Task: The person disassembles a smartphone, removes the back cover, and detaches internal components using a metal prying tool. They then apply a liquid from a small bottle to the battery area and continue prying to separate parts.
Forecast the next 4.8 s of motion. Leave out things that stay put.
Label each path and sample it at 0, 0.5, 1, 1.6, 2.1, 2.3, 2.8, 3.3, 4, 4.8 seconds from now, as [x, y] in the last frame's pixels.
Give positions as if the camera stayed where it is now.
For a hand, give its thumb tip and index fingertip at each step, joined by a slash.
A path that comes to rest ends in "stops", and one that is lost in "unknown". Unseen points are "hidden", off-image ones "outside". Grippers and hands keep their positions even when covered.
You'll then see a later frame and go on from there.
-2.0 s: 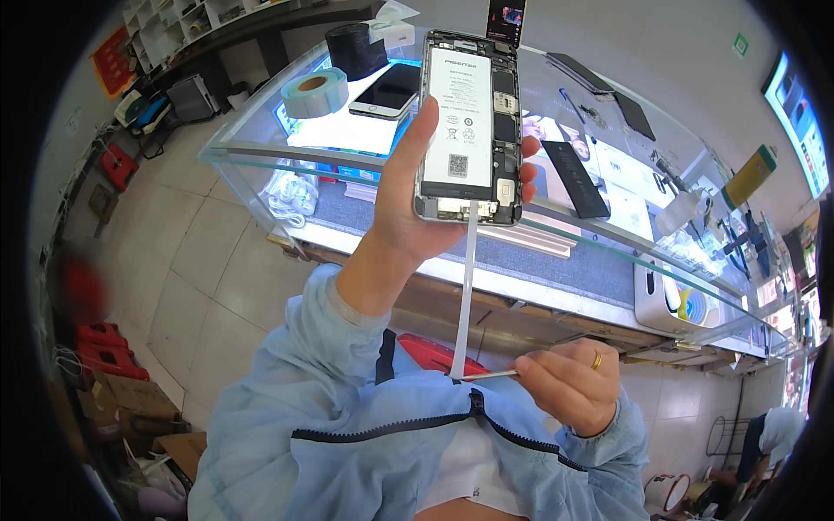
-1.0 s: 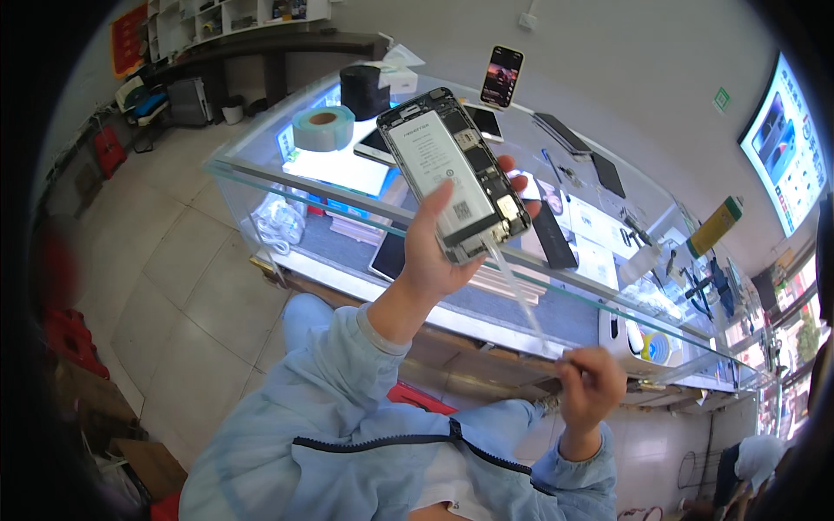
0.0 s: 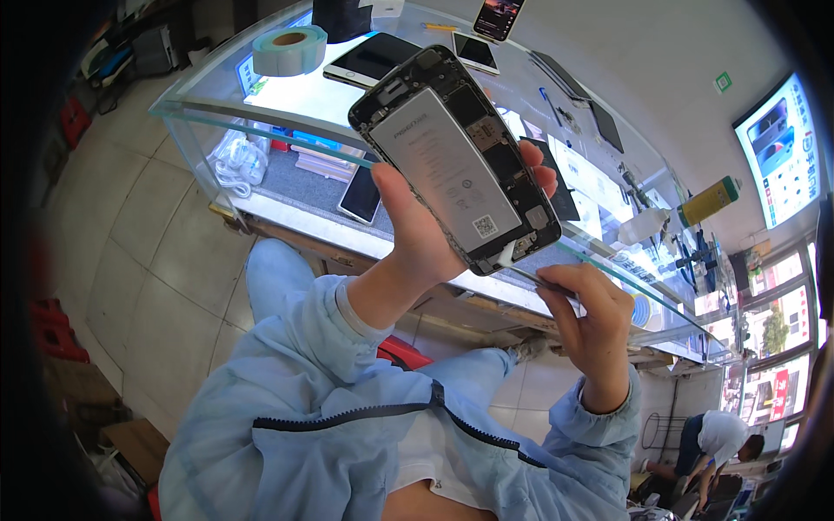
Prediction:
opened smartphone with white battery: [453, 162] [448, 159] [442, 156] [431, 187] [412, 217] [398, 210] [378, 194] [404, 205] [439, 230] [442, 253]
metal tweezers: [545, 283] [538, 275] [531, 267] [511, 263] [516, 259] [531, 258] [602, 257] [586, 251] [528, 281] [524, 273]
white stretchy adhesive strip: [506, 257] [513, 251] [513, 244] [511, 225] [502, 222] [501, 220] [534, 219] [525, 219] [524, 233] [514, 237]
left hand: [335, 173]/[481, 93] [326, 174]/[474, 90] [315, 200]/[470, 89] [439, 306]/[456, 95] [477, 277]/[404, 113] [466, 258]/[394, 114] [436, 245]/[326, 90] [455, 267]/[336, 102] [490, 292]/[403, 146] [492, 321]/[490, 217]
right hand: [542, 291]/[546, 272] [525, 282]/[531, 271] [524, 271]/[527, 261] [503, 282]/[497, 277] [512, 275]/[498, 288] [529, 273]/[522, 278] [601, 269]/[589, 275] [583, 264]/[574, 260] [515, 298]/[522, 284] [533, 285]/[505, 294]

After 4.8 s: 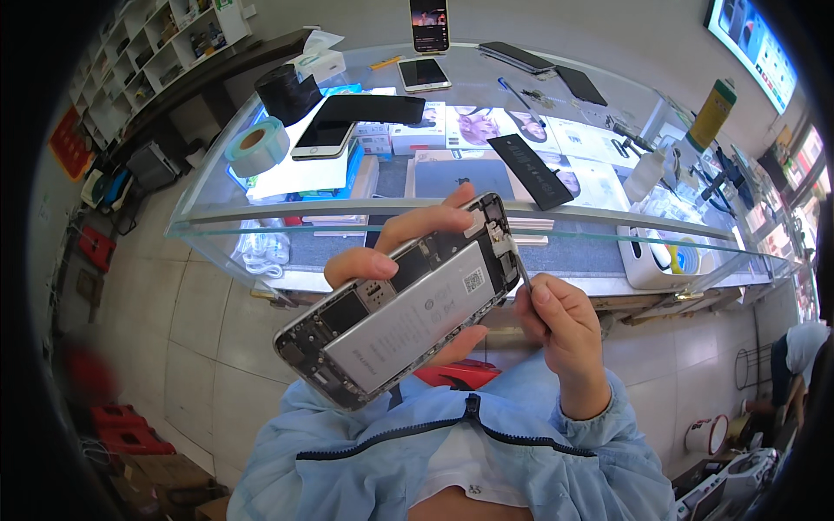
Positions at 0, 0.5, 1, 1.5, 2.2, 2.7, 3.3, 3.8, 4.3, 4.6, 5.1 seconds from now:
opened smartphone with white battery: [401, 298] [395, 298] [301, 302] [395, 268] [414, 250] [419, 233] [463, 239] [452, 206] [447, 200] stops
metal tweezers: [524, 276] [600, 241] [585, 254] [568, 269] [548, 284] [564, 287] [560, 276] [533, 245] [520, 336] [513, 347] [525, 365]
white stretchy adhesive strip: [503, 245] [541, 236] [551, 236] [562, 237] [537, 265] [544, 264] [546, 235] [522, 203] [490, 338] [486, 334] [480, 327]
left hand: [488, 338]/[410, 263] [470, 340]/[383, 263] [380, 368]/[246, 255] [449, 329]/[390, 204] [316, 231]/[433, 171] [326, 227]/[442, 171] [399, 199]/[508, 218] [409, 214]/[478, 212] [483, 342]/[493, 321] [480, 354]/[477, 349] [492, 371]/[484, 364]
right hand: [536, 285]/[513, 302] [606, 251]/[589, 266] [686, 258]/[670, 269] [567, 283]/[553, 294] [540, 293]/[541, 293] [541, 302]/[557, 299] [532, 307]/[554, 276] [503, 266]/[520, 250] [509, 342]/[512, 330] [517, 356]/[521, 346] [537, 374]/[543, 366]

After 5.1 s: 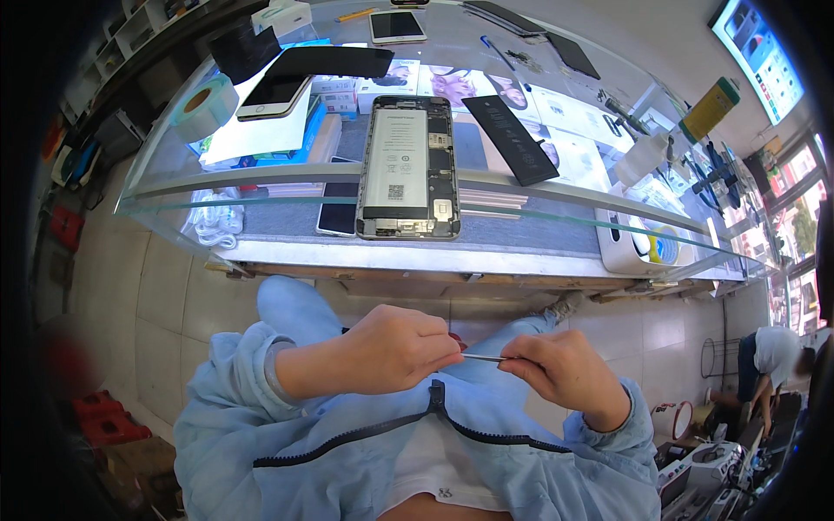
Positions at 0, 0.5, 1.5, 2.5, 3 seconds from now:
opened smartphone with white battery: [409, 167] [409, 167] [418, 163] [400, 186] [408, 179]
metal tweezers: [493, 358] [553, 315] [581, 41] [455, 275] [465, 261]
left hand: [456, 364]/[447, 355] [449, 316]/[455, 313] [392, 214]/[431, 197] [411, 284]/[383, 201] [422, 292]/[389, 206]
right hand: [506, 369]/[512, 361] [532, 345]/[549, 317] [574, 47]/[581, 52] [452, 289]/[431, 247] [447, 289]/[436, 257]

